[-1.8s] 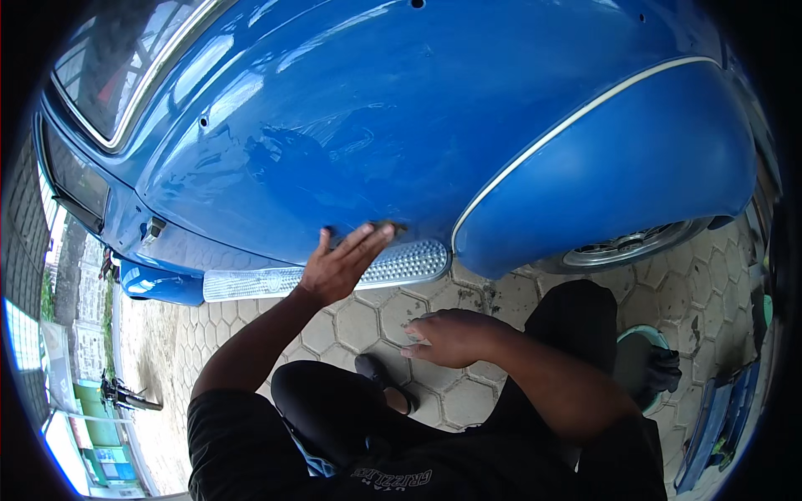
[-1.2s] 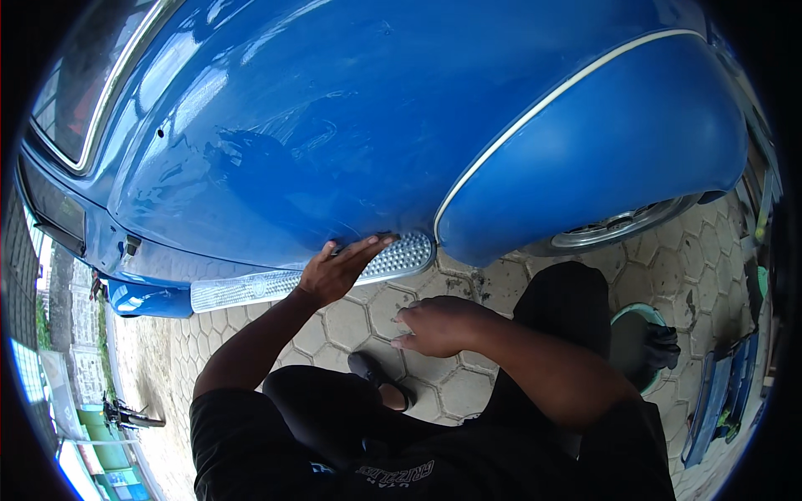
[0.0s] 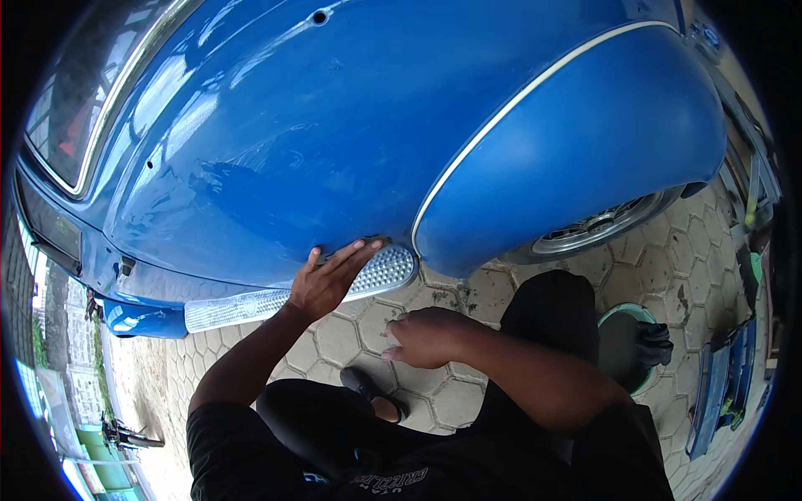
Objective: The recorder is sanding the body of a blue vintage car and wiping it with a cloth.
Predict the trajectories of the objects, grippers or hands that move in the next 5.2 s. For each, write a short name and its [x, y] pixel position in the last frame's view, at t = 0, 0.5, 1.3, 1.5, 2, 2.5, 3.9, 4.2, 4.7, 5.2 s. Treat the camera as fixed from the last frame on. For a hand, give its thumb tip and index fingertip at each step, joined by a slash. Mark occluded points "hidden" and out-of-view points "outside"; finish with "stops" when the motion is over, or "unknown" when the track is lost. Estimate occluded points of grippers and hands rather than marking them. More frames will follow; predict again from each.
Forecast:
folded gray sandpaper: [372, 242] [317, 229] [359, 141] [319, 239] [302, 220] [363, 159] [350, 301] [340, 306] [351, 319] [568, 254]
left hand: [347, 269]/[376, 248] [338, 253]/[335, 221] [385, 222]/[367, 168] [343, 271]/[336, 234] [343, 258]/[310, 210] [363, 217]/[372, 170] [331, 316]/[339, 298] [310, 314]/[326, 304] [337, 327]/[336, 319] [351, 353]/[350, 321]
right hand: [385, 356]/[403, 341] [387, 355]/[402, 334] [391, 349]/[403, 337] [399, 348]/[404, 341] [389, 364]/[402, 340] [392, 356]/[400, 339] [368, 297]/[381, 301] [369, 299]/[380, 309] [362, 311]/[362, 309] [594, 252]/[591, 230]

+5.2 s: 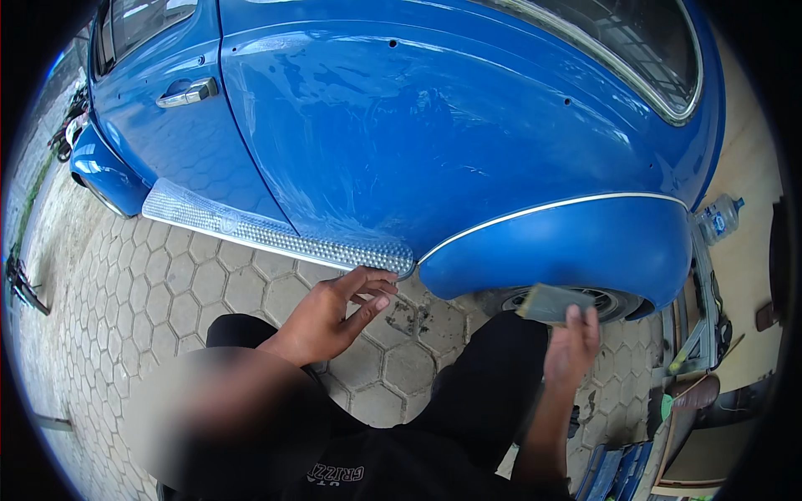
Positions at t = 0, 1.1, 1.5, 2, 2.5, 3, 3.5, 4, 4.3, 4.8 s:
folded gray sandpaper: [555, 304] hidden hidden hidden hidden [525, 419] [532, 423] [649, 254] [557, 142] [454, 91]
left hand: [382, 303]/[390, 276] [385, 339]/[394, 303] [381, 341]/[394, 305] [373, 342]/[383, 307] [369, 332]/[374, 304] [364, 331]/[371, 304] [395, 341]/[410, 308] [392, 342]/[404, 310] [389, 344]/[400, 307] [384, 350]/[400, 312]
right hand: [574, 309]/[576, 295] [533, 393]/[538, 392] [539, 407]/[545, 409] [534, 409]/[537, 416] [531, 413]/[533, 402] [525, 419]/[524, 412] [533, 424]/[532, 424] [641, 277]/[658, 245] [567, 168]/[546, 126] [439, 172]/[433, 85]

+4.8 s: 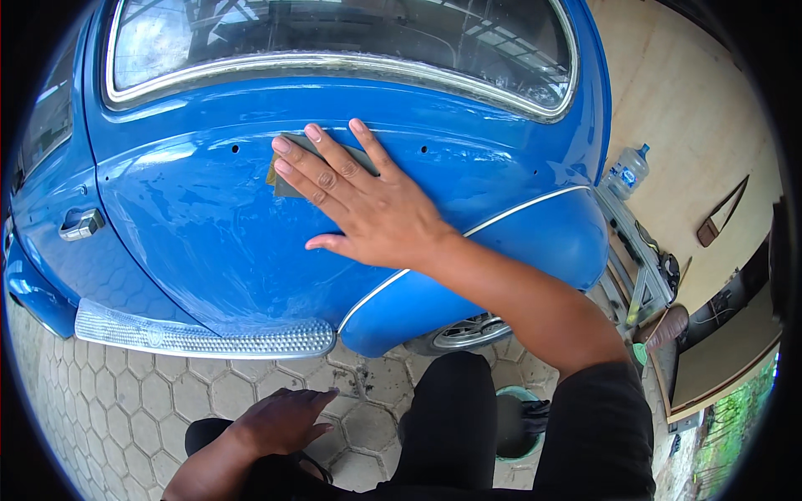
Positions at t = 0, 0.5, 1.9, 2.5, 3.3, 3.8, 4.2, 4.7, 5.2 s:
folded gray sandpaper: [313, 169] [303, 179] [333, 262] [298, 331] [442, 213] [346, 206] [265, 183] [403, 212] [318, 206]
left hand: [332, 428]/[333, 389] [332, 433]/[336, 392] [293, 361]/[277, 308] [298, 353]/[314, 332] [312, 407]/[303, 353] [313, 423]/[308, 375] [311, 427]/[309, 380] [323, 442]/[326, 398] [343, 434]/[348, 387]
right hand: [321, 252]/[289, 172] [311, 267]/[275, 182] [360, 284]/[328, 261] [310, 381]/[305, 333] [463, 220]/[420, 215] [380, 251]/[327, 216] [294, 263]/[242, 196] [409, 268]/[374, 217] [340, 267]/[294, 213]

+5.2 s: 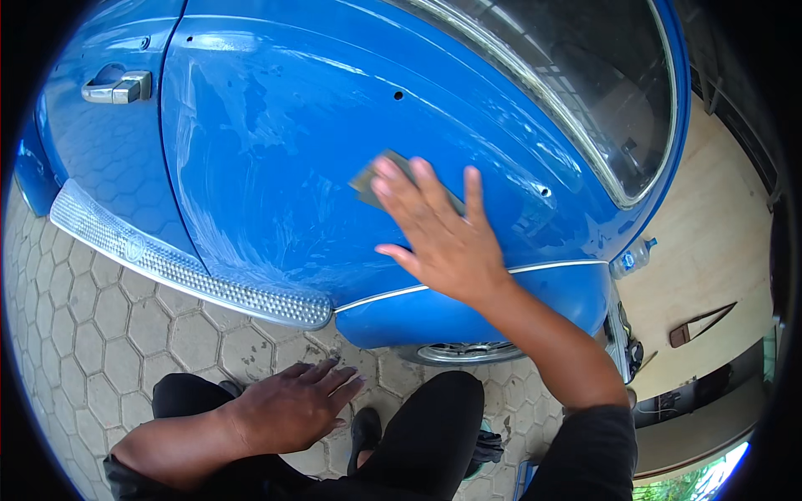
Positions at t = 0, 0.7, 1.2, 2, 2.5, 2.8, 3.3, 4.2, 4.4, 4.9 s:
folded gray sandpaper: [401, 188] [299, 260] hidden hidden [362, 268] [360, 267] [335, 304] [356, 214] [313, 278] [330, 263]
left hand: [339, 425]/[356, 378] [330, 419]/[349, 382] [318, 430]/[334, 390] [308, 433]/[316, 386] [301, 412]/[305, 363] [307, 378]/[309, 338] [313, 329]/[314, 283] [334, 272]/[371, 235] [302, 297]/[339, 289] [323, 298]/[343, 263]
right hand: [390, 254]/[382, 185] [327, 277]/[277, 265] [386, 298]/[344, 282] [349, 290]/[307, 275] [413, 278]/[384, 262] [389, 274]/[379, 255] [362, 309]/[364, 300] [311, 386]/[316, 371] [319, 380]/[320, 368] [316, 393]/[321, 374]

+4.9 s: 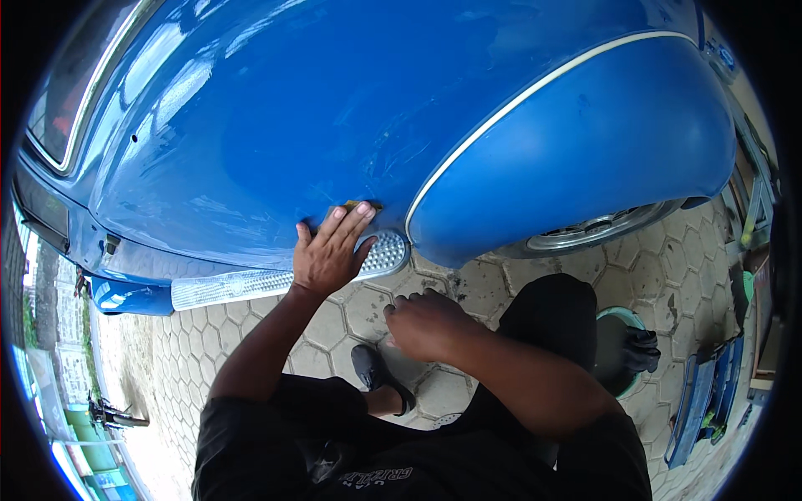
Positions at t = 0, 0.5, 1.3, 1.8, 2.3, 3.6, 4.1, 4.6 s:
folded gray sandpaper: [356, 209] hidden hidden hidden hidden [237, 218] [240, 223] [307, 269]
left hand: [375, 242]/[363, 203] [260, 254]/[275, 246] [297, 214]/[337, 190] [298, 226]/[332, 197] [310, 221]/[333, 189] [298, 231]/[247, 197] [245, 229]/[198, 210] [304, 277]/[273, 221]
right hand: [392, 345]/[400, 321] [415, 327]/[416, 326] [430, 304]/[437, 294] [428, 302]/[439, 294] [420, 300]/[423, 297] [416, 311]/[417, 311] [401, 294]/[397, 280] [355, 292]/[352, 238]

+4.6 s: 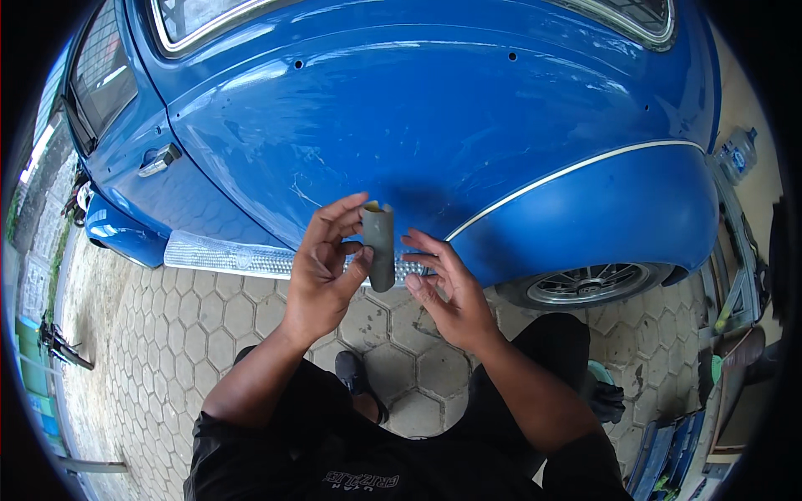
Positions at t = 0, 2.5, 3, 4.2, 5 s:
folded gray sandpaper: [378, 245] [369, 257] [207, 329] [154, 199] [160, 189]
right hand: [409, 279]/[414, 235] [363, 261]/[343, 249] [204, 331]/[188, 312] [166, 198]/[154, 184] [156, 182]/[163, 182]

